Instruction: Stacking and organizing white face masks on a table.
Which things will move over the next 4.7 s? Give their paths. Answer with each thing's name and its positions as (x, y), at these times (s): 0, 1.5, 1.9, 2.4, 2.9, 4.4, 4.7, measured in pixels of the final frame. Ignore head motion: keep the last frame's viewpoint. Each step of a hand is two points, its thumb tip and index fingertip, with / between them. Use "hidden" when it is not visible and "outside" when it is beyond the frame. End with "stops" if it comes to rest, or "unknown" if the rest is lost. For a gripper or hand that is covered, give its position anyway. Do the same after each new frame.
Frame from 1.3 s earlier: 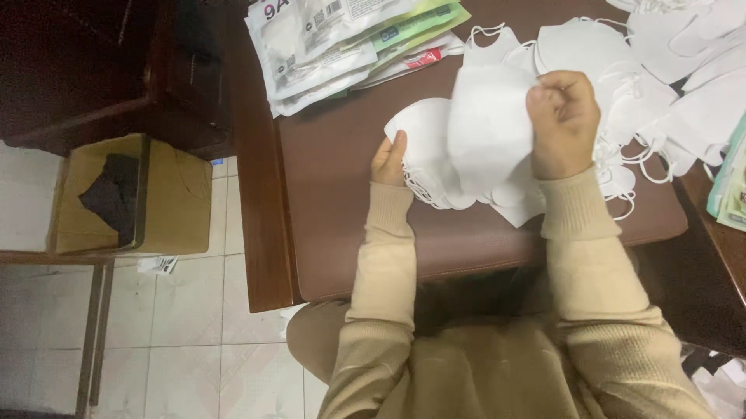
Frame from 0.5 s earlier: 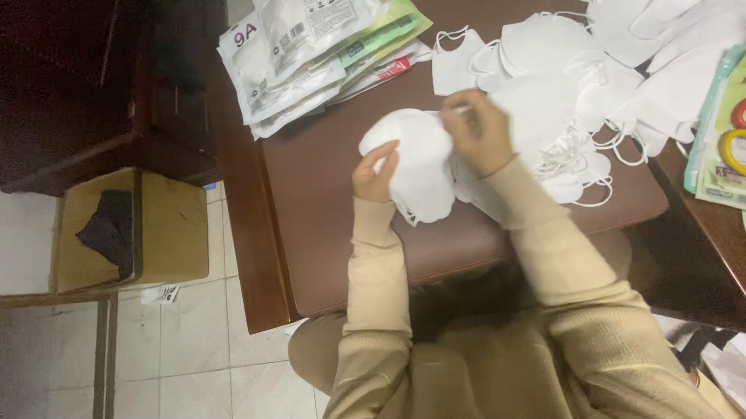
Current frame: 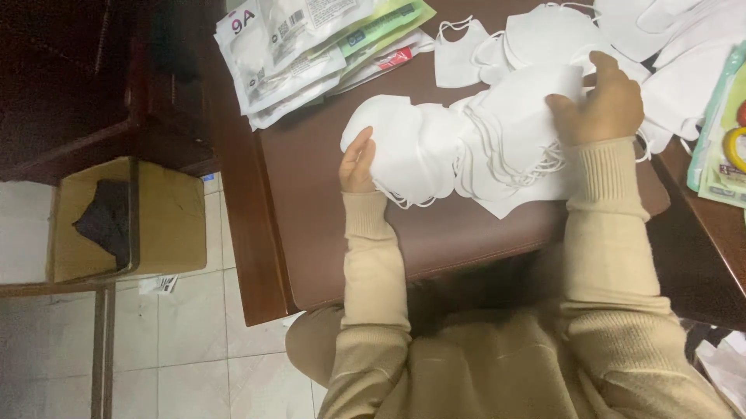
stack of white face masks: (387, 145) (374, 144) (362, 141) (364, 147) (369, 141) (357, 144) (375, 153)
white face mask: hidden hidden (421, 132) (402, 122) hidden hidden hidden
white face mask: hidden hidden hidden hidden (435, 138) (432, 107) (388, 128)
left hand: (372, 142)/(370, 130) (368, 143)/(310, 133) (348, 147)/(341, 137) (347, 138)/(352, 132) (356, 145)/(339, 131) (338, 155)/(338, 140) (338, 146)/(355, 144)
right hand: (552, 98)/(594, 57) (439, 111)/(445, 97) (428, 134)/(437, 119) (444, 104)/(449, 100) (446, 133)/(459, 94) (451, 79)/(456, 75) (412, 101)/(420, 93)

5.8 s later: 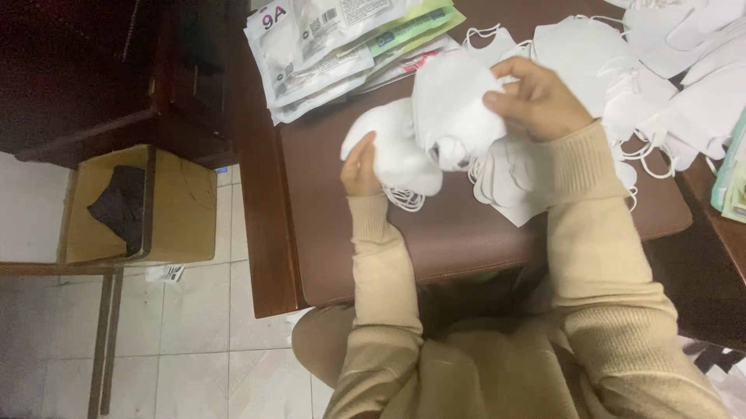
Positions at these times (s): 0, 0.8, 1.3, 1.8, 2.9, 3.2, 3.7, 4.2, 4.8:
stack of white face masks: (387, 145) (420, 162) (414, 154) (432, 164) (436, 149) (432, 143) (426, 146) (423, 157) (425, 147)
white face mask: (457, 102) (438, 158) (460, 151) (443, 164) hidden hidden hidden hidden hidden
white face mask: hidden hidden hidden hidden hidden hidden hidden (536, 120) (450, 141)
left hand: (369, 143)/(367, 135) (399, 141)/(410, 140) (403, 143)/(408, 140) (412, 146)/(419, 146) (415, 140)/(410, 156) (406, 139)/(398, 125) (422, 167)/(416, 184) (405, 154)/(395, 138) (421, 154)/(422, 140)
right hand: (482, 97)/(483, 75) (461, 144)/(462, 130) (497, 143)/(506, 123) (468, 151)/(474, 138) (566, 93)/(620, 55) (585, 88)/(591, 74) (429, 169)/(426, 147) (550, 128)/(595, 96) (455, 164)/(458, 167)

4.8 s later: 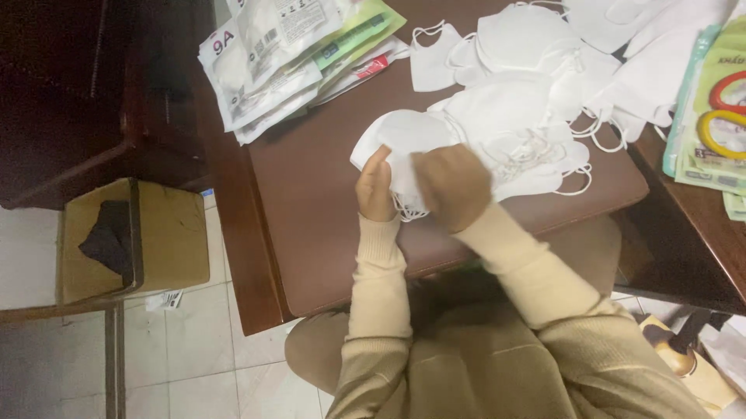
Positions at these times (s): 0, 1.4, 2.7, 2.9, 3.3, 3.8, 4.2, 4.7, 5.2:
stack of white face masks: (390, 151) (392, 160) (387, 155) (395, 164) (393, 151) (397, 149) (388, 155) (336, 160) (342, 159)
white face mask: hidden hidden (481, 110) (416, 143) hidden hidden hidden hidden hidden
white face mask: hidden hidden hidden hidden (495, 118) (462, 129) (407, 144) hidden hidden
left hand: (386, 158)/(388, 144) (373, 165)/(374, 153) (366, 159)/(366, 145) (377, 154)/(376, 144) (368, 160)/(332, 138) (381, 154)/(380, 143) (372, 145)/(383, 151) (305, 169)/(322, 160) (327, 170)/(307, 157)
right hand: (420, 165)/(424, 167) (508, 101)/(528, 71) (517, 88)/(524, 86) (457, 125)/(462, 117) (510, 98)/(547, 60) (468, 101)/(473, 77) (397, 147)/(384, 118) (411, 151)/(425, 105) (419, 142)/(423, 102)

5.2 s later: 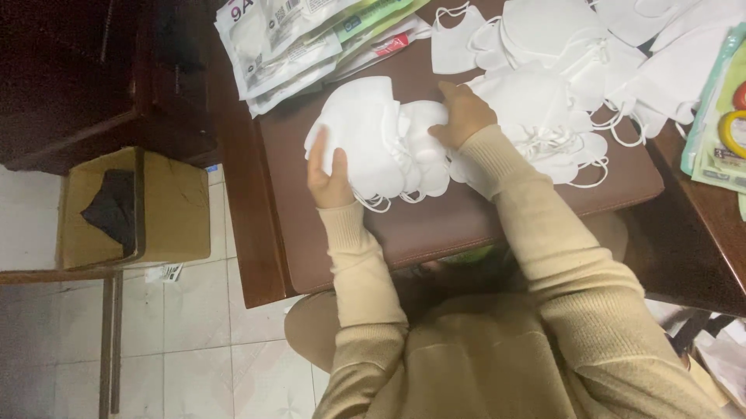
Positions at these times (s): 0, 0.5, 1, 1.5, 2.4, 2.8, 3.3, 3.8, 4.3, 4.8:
stack of white face masks: (357, 137) (349, 140) (342, 143) (341, 148) (331, 148) (335, 146) (383, 123) (357, 127) (367, 132) (400, 147)
white face mask: (424, 137) (435, 80) hidden hidden hidden hidden hidden hidden hidden hidden
white face mask: hidden hidden (414, 142) (429, 106) hidden hidden hidden hidden hidden hidden
white face mask: hidden hidden hidden hidden hidden hidden hidden (419, 136) (435, 91) hidden
left hand: (341, 147)/(321, 132) (336, 156)/(333, 141) (319, 155)/(319, 150) (322, 153)/(320, 150) (307, 156)/(314, 148) (311, 154)/(317, 145) (356, 127)/(357, 115) (333, 133)/(338, 123) (344, 138)/(341, 134) (391, 137)/(378, 132)
right hand: (434, 126)/(442, 85) (478, 58)/(484, 51) (417, 136)/(429, 99) (460, 79)/(460, 75) (411, 149)/(430, 100) (417, 144)/(429, 117) (516, 97)/(540, 60) (415, 131)/(427, 104) (452, 97)/(463, 81) (426, 131)/(439, 96)

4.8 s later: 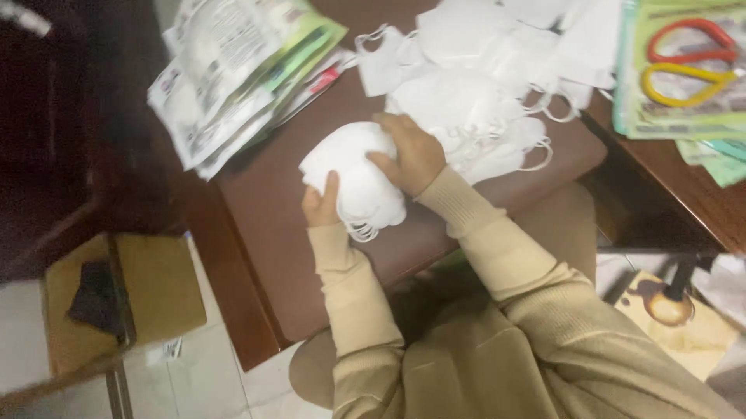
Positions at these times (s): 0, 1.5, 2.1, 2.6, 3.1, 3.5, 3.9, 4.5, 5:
white face mask: hidden hidden (412, 109) (413, 88) (364, 155) (363, 161) (379, 128) (367, 154) (356, 161)
left hand: (342, 165)/(330, 163) (297, 174)/(324, 165) (325, 171)/(317, 161) (319, 174)/(311, 162) (308, 173)/(325, 159) (316, 171)/(323, 162) (316, 171)/(318, 162) (320, 170)/(289, 159) (322, 172)/(316, 161)
right hand: (371, 152)/(372, 117) (359, 141)/(354, 126) (429, 104)/(442, 66) (449, 64)/(453, 56) (383, 126)/(378, 112) (384, 129)/(381, 122) (415, 96)/(418, 87) (395, 114)/(393, 111) (374, 131)/(376, 124)

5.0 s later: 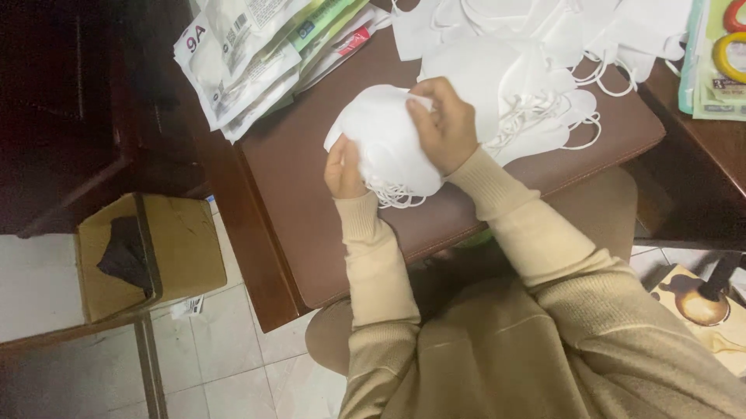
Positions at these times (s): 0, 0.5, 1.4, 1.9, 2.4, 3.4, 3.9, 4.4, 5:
stack of white face masks: (379, 145) (322, 153) (372, 136) (382, 143) (382, 136) (373, 139) (383, 142) (385, 142) (376, 130)
white face mask: hidden (474, 84) (468, 74) (411, 79) hidden hidden hidden hidden hidden
white face mask: hidden hidden hidden hidden (476, 65) (394, 97) hidden hidden hidden
white face mask: hidden hidden hidden hidden hidden hidden hidden (472, 79) (379, 146)
left hand: (352, 143)/(347, 131) (306, 155)/(309, 142) (338, 146)/(334, 140) (350, 140)/(349, 144) (358, 132)/(350, 132) (348, 145)/(346, 130) (347, 144)/(312, 133) (354, 146)/(350, 131) (348, 140)/(355, 128)
right hand: (412, 103)/(415, 95) (392, 148)/(400, 97) (491, 69)/(502, 38) (450, 81)/(460, 78) (412, 116)/(414, 100) (402, 108)/(402, 101) (415, 106)/(425, 81) (483, 83)/(519, 23) (392, 148)/(377, 130)

